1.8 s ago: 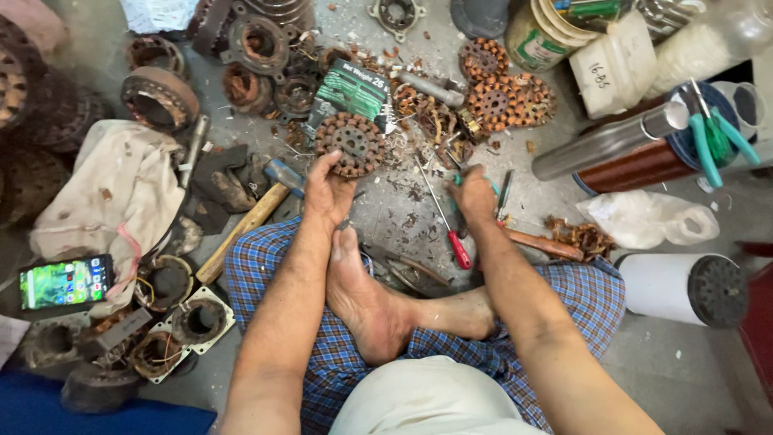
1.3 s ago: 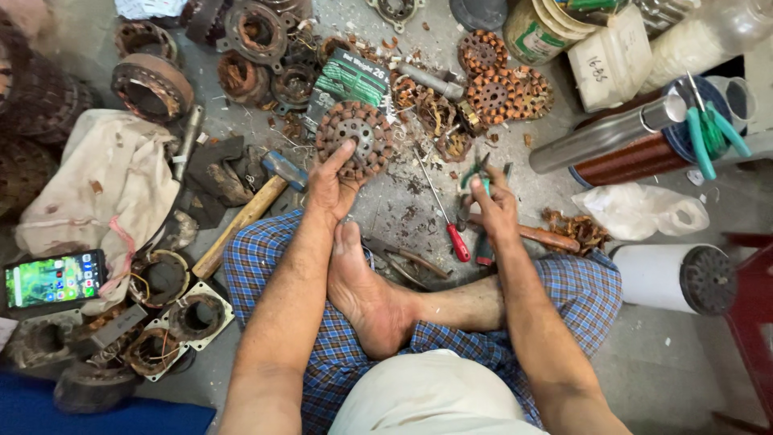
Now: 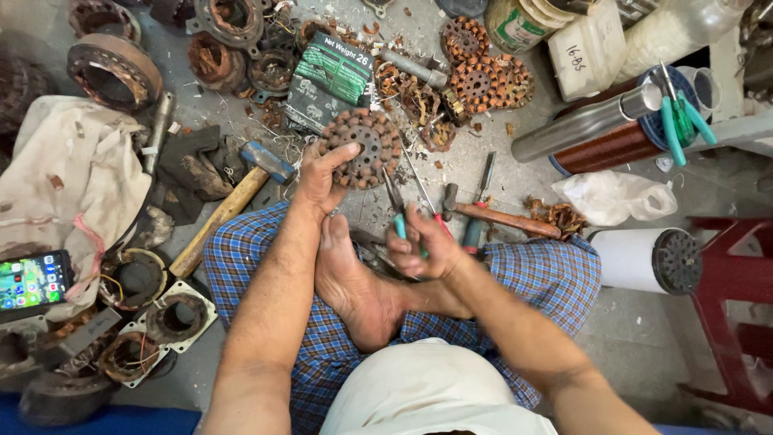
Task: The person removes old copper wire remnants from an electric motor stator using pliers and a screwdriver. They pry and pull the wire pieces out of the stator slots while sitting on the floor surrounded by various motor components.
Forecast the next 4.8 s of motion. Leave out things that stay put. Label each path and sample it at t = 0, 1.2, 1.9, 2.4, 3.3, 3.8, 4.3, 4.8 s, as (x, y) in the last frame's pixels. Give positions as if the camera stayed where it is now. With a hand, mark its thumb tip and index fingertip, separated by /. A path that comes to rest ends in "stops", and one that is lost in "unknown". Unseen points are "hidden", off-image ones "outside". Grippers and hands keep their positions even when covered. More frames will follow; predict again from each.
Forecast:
round slotted motor stator with copper windings: (361, 147) (362, 139) (353, 128) (361, 123) (359, 136) (353, 129) (359, 134) (339, 127)
teal-handled needle-nose pliers: (399, 213) (394, 210) (380, 207) (376, 194) (394, 203) (379, 203) (380, 204) (401, 197)
left hand: (357, 146)/(357, 124) (360, 154)/(354, 114) (355, 143)/(345, 116) (350, 146)/(343, 113) (357, 144)/(343, 118) (353, 138)/(336, 116) (362, 141)/(334, 115) (344, 135)/(318, 114)
right hand: (413, 202)/(407, 233) (410, 203)/(412, 234) (401, 198)/(383, 223) (373, 202)/(371, 222) (407, 196)/(401, 225) (397, 201)/(376, 222) (377, 213)/(384, 229) (393, 212)/(397, 215)

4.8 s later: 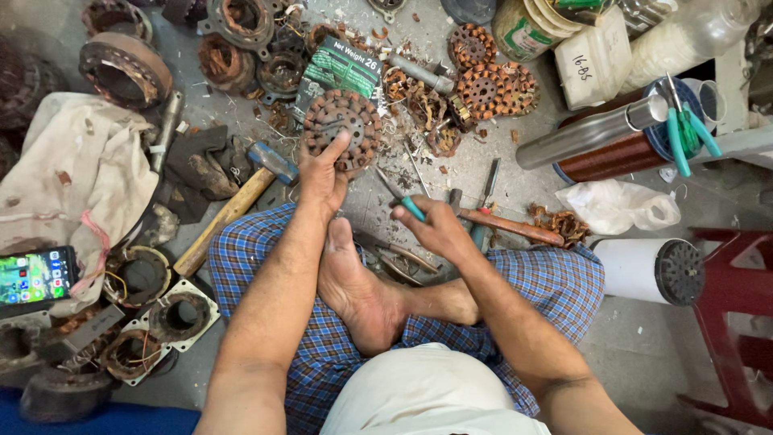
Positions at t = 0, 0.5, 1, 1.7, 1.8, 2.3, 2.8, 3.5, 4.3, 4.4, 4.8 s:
round slotted motor stator with copper windings: (342, 129) (362, 136) (359, 133) (362, 128) (348, 130) (358, 138) (357, 134) (362, 131) (360, 138) stops
teal-handled needle-nose pliers: (402, 199) (398, 205) (387, 207) (374, 197) (368, 207) (405, 196) (387, 210) (379, 207) (409, 196) (407, 199) (391, 216)
left hand: (346, 137)/(321, 115) (359, 148)/(345, 121) (357, 143)/(340, 118) (349, 140)/(345, 115) (342, 137)/(331, 120) (357, 145)/(339, 124) (357, 141)/(346, 122) (350, 138)/(342, 119) (359, 145)/(334, 119) (361, 147)/(341, 120) (355, 142)/(344, 120)
right hand: (393, 215)/(397, 218) (409, 200)/(412, 231) (403, 206)/(384, 229) (367, 210)/(368, 224) (366, 220)/(365, 224) (398, 206)/(404, 220) (401, 217)/(379, 231) (373, 215)/(372, 232) (407, 204)/(408, 217) (412, 203)/(408, 225) (407, 225)/(387, 234)

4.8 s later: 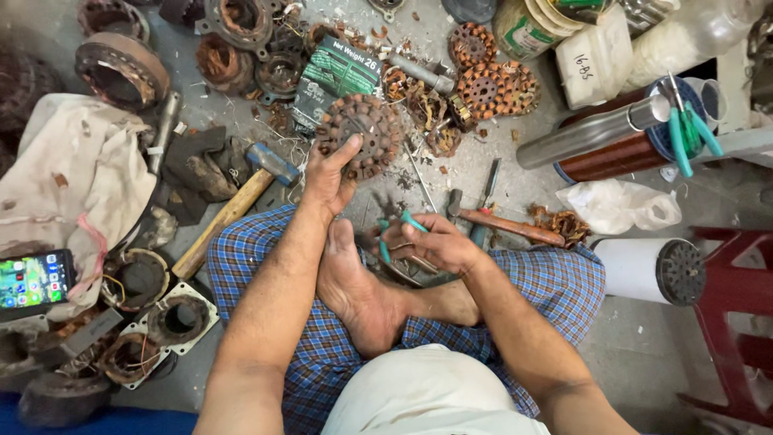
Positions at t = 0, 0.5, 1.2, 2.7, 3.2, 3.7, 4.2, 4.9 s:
teal-handled needle-nose pliers: (391, 215) (388, 205) (407, 204) (390, 207) (390, 210) (390, 208) (376, 203) (409, 201)
right hand: (408, 224)/(387, 234) (391, 209)/(389, 232) (399, 219)/(399, 220) (412, 206)/(389, 229) (395, 221)/(389, 242) (388, 215)/(388, 240) (374, 214)/(371, 233) (406, 217)/(416, 225)

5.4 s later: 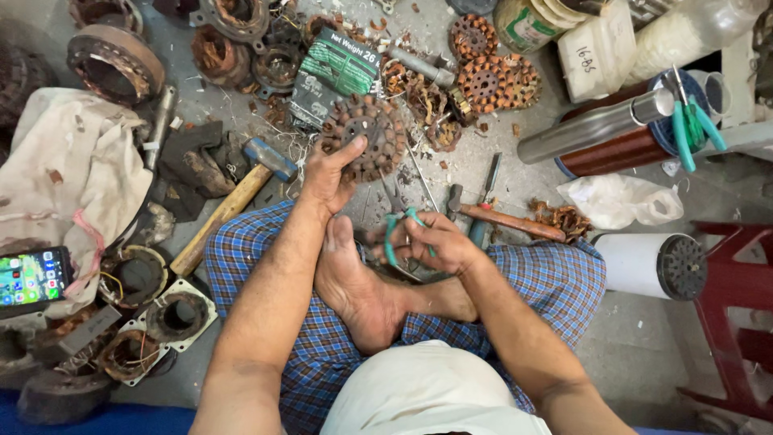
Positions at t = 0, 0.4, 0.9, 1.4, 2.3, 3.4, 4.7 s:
round slotted motor stator with copper windings: (364, 138) (361, 134) (365, 127) (354, 134) (356, 133) (366, 120) (366, 138)
teal-handled needle-nose pliers: (397, 210) (386, 206) (379, 201) (410, 202) (390, 214) (378, 197) (406, 199)
left hand: (360, 143)/(352, 122) (357, 141)/(346, 121) (349, 140)/(347, 119) (351, 140)/(331, 117) (351, 138)/(339, 118) (355, 143)/(348, 111) (362, 147)/(343, 116)
right hand: (413, 224)/(400, 244) (406, 209)/(388, 230) (376, 215)/(373, 234) (410, 216)/(406, 220) (407, 221)/(386, 231) (373, 213)/(370, 228) (411, 208)/(408, 236)

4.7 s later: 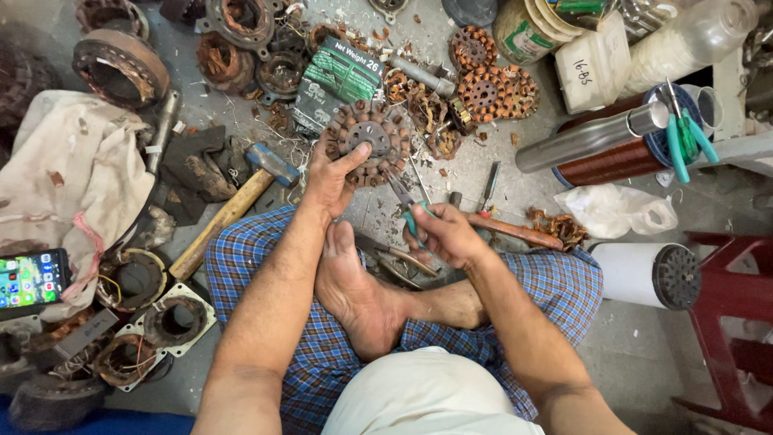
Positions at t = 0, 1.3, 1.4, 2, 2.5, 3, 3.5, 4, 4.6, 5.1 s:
round slotted motor stator with copper windings: (367, 143) (363, 127) (356, 131) (362, 141) (363, 139) (363, 144) (358, 138) (366, 146) (363, 142) (371, 148)
teal-handled needle-nose pliers: (407, 203) (380, 199) (374, 212) (411, 199) (396, 214) (392, 213) (387, 220) (416, 205) (402, 223) (396, 216)
left hand: (364, 151)/(344, 120) (351, 142)/(360, 122) (345, 135)/(350, 123) (352, 142)/(339, 128) (353, 138)/(350, 123) (354, 142)/(343, 128) (353, 142)/(337, 122) (361, 150)/(343, 129) (356, 145)/(346, 127) (365, 153)/(346, 135)
right hand: (411, 212)/(408, 240) (378, 214)/(376, 232) (373, 227)/(373, 241) (405, 210)/(410, 223) (412, 223)/(392, 234) (388, 225)/(395, 244) (385, 233)/(382, 239) (413, 216)/(415, 228) (418, 230)/(397, 246) (417, 218)/(396, 246)

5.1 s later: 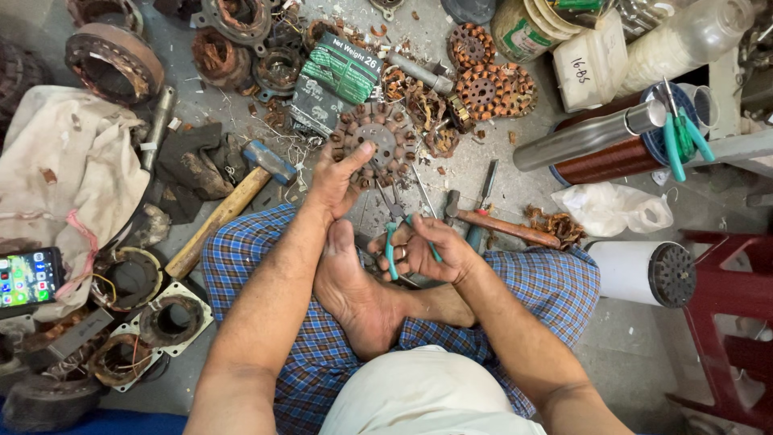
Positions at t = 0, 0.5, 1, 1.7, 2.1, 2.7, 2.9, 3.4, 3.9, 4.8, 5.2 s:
round slotted motor stator with copper windings: (373, 144) (373, 140) (361, 139) (364, 144) (361, 148) (362, 144) (360, 144) (376, 151) (368, 158) (348, 135) (333, 114)
teal-handled needle-nose pliers: (397, 213) (391, 210) (396, 213) (408, 203) (415, 197) (418, 212) (419, 210) (415, 208) (395, 205) outside (379, 74)
left hand: (367, 149)/(348, 131) (349, 137)/(354, 119) (356, 139)/(339, 121) (348, 145)/(354, 117) (340, 129)/(360, 121) (350, 149)/(356, 128) (349, 149)/(357, 130) (358, 158)/(374, 138) (363, 161)/(349, 134) (341, 130)/(334, 128) (323, 106)/(323, 105)
right hand: (419, 216)/(398, 243) (385, 221)/(385, 239) (414, 213)/(393, 235) (397, 215)/(409, 216) (408, 214)/(413, 203) (416, 227)/(406, 230) (418, 228)/(408, 233) (431, 215)/(425, 243) (389, 221)/(394, 229) outside (375, 97)/(381, 103)

